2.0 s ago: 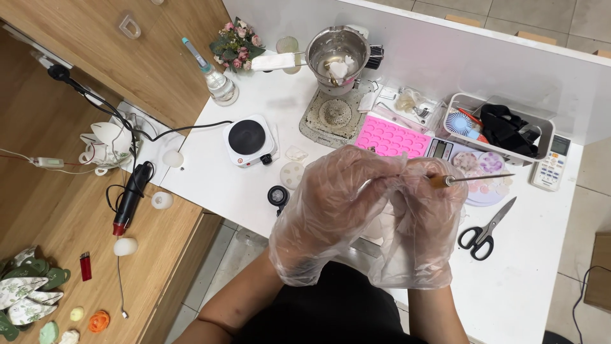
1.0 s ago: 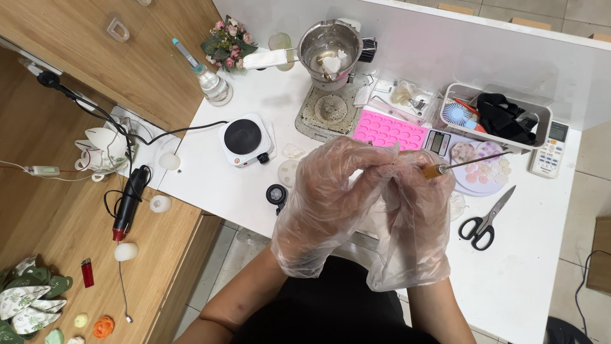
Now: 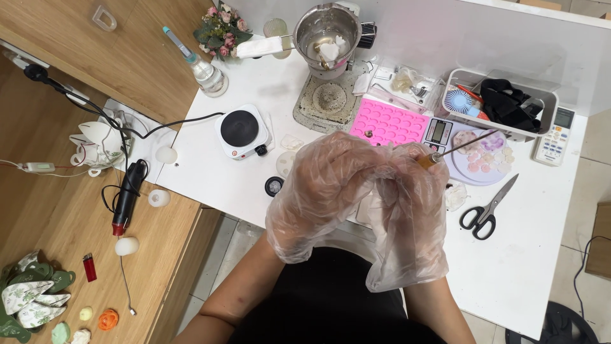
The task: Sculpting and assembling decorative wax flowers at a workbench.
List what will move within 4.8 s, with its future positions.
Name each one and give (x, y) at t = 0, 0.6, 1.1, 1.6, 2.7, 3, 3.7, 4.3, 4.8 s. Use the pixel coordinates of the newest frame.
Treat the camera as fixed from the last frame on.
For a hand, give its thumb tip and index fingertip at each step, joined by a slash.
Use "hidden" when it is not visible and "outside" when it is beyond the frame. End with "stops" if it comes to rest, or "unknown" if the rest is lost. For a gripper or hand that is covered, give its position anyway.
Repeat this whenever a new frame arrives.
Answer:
wooden-handled awl: (445, 153) (434, 144) (457, 142) (445, 132) (428, 126) (439, 123) (438, 131) (484, 166) (457, 169)
left hand: (379, 166)/(380, 156) (382, 169)/(382, 155) (405, 155)/(401, 146) (409, 157)/(408, 147) (393, 151)/(390, 149) (395, 148)/(396, 145) (373, 140)/(382, 137) (356, 212)/(354, 178) (345, 180)/(344, 163)
right hand: (410, 164)/(413, 157) (389, 170)/(392, 162) (424, 155)/(423, 147) (424, 155)/(414, 146) (406, 148)/(401, 162) (412, 143)/(403, 144) (397, 151)/(402, 162) (447, 174)/(444, 186) (424, 181)/(421, 185)

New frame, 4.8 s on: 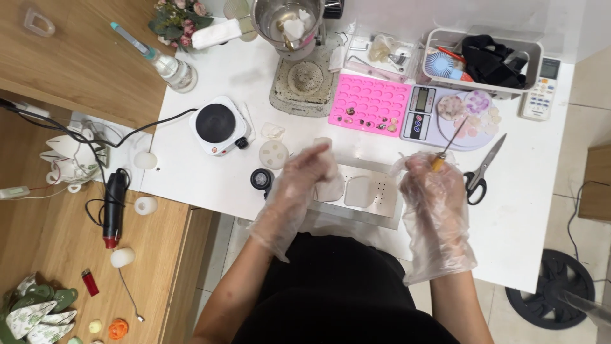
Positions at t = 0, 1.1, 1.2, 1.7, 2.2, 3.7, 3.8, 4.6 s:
wooden-handled awl: (448, 146) (392, 132) (391, 131) (410, 130) (400, 117) (383, 156) stops
white wax flower bud: (327, 169) (343, 127) (343, 128) (348, 129) (347, 126) (336, 121) stops
left hand: (332, 167)/(331, 147) (329, 128)/(340, 98) (330, 128)/(338, 101) (334, 128)/(344, 101) (332, 126)/(344, 101) (319, 122)/(334, 102) (321, 122)/(332, 100) (324, 121)/(333, 101)
right hand: (414, 162)/(411, 166) (363, 139)/(365, 151) (362, 139)/(362, 149) (364, 145)/(375, 143) (376, 139)/(382, 136) (397, 171)/(400, 158) stops

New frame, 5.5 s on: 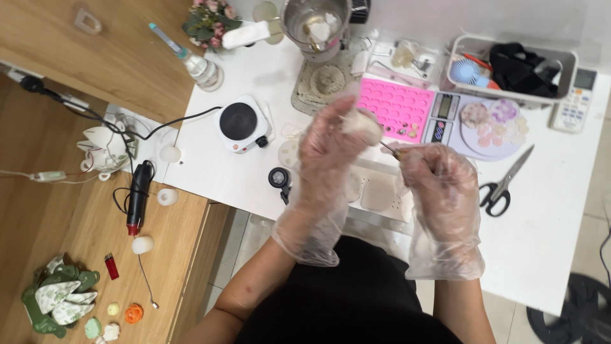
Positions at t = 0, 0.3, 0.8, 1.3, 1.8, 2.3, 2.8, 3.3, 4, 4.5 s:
wooden-handled awl: (393, 152) (395, 155) (427, 133) (411, 120) (447, 105) (434, 155) (428, 181) (424, 196) stops
white wax flower bud: (363, 127) (369, 128) (360, 119) (387, 129) (371, 134) (366, 120) (324, 154) (330, 188) (358, 181) (319, 144)
left hand: (362, 135)/(355, 105) (379, 146)/(366, 110) (377, 134)/(354, 82) (390, 153)/(385, 107) (390, 155)/(375, 115) (377, 134)/(372, 102) (339, 164)/(331, 140) (339, 199)/(330, 177) (372, 198)/(359, 170) (329, 158)/(321, 133)
right hand: (408, 159)/(406, 164) (413, 162)/(403, 157) (432, 153)/(426, 134) (390, 138)/(385, 120) (421, 132)/(424, 122) (465, 111)/(457, 113) (440, 195)/(443, 194) (433, 199)/(447, 185) (459, 201)/(465, 190) (445, 179)/(455, 167)

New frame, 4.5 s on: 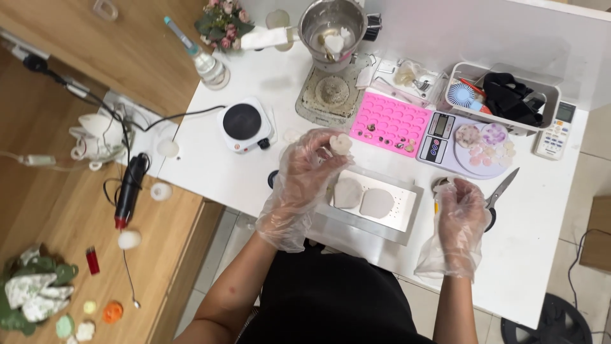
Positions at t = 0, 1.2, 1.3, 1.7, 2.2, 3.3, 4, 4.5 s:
white wax flower bud: (341, 145) (253, 142) (244, 137) (238, 117) (288, 123) (383, 149) (396, 166) (396, 166)
left hand: (349, 159)/(344, 135) (235, 149)/(236, 132) (230, 142)/(229, 123) (238, 121)/(236, 101) (298, 130)/(299, 107) (392, 160)/(397, 153) (401, 168)/(403, 150) (403, 208)/(415, 148)
right hand: (447, 192)/(456, 182) (280, 178)/(298, 143) (308, 173)/(322, 145) (490, 201)/(526, 182) (475, 208)/(483, 208) (495, 233)/(492, 230) (481, 245)/(475, 242) (452, 131)/(440, 118)

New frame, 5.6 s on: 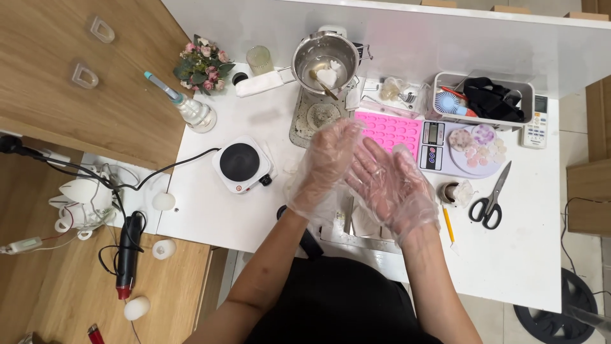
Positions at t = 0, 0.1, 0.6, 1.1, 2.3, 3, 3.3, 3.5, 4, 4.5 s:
clear plastic glove: (393, 189) (389, 195) (422, 194) (431, 190) (227, 120) (257, 107) stops
clear plastic glove: hidden hidden hidden hidden hidden (204, 145) (263, 222) (277, 229) (316, 225) (323, 191)
left hand: (356, 126)/(362, 128) (341, 119)/(347, 120) (381, 157)/(386, 160) (396, 150)/(378, 138) (188, 113)/(185, 122) (175, 112)/(207, 98) (243, 178)/(290, 159) (277, 189)/(318, 171) (354, 193)/(379, 176) (332, 147)/(364, 130)
right hand: (402, 149)/(363, 142) (393, 168)/(363, 155) (440, 161)/(403, 148) (438, 160)/(420, 140) (454, 216)/(418, 208) (400, 194)/(387, 185) (310, 161)/(304, 166) (334, 167)/(329, 177) (378, 172)/(374, 175) (377, 150)/(376, 168)

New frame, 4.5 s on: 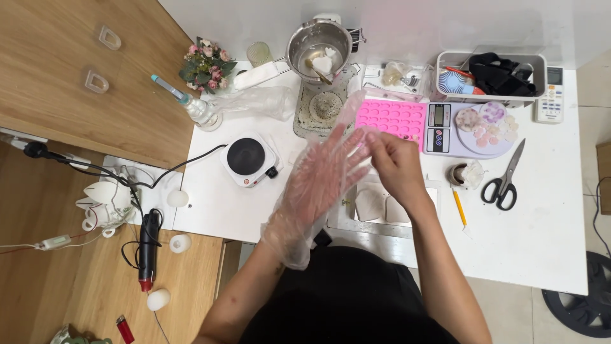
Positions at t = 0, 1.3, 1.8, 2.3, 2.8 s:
clear plastic glove: (313, 186) (359, 205) (325, 193) (245, 110) (229, 99)
left hand: (313, 141)/(348, 122) (355, 230)/(365, 212) (305, 228)/(287, 172) (230, 111)/(229, 108) (253, 57)/(250, 49)
right hand: (366, 142)/(367, 160) (380, 151)/(378, 159) (362, 141)/(358, 154) (392, 176)/(387, 176) (381, 193)/(380, 190)

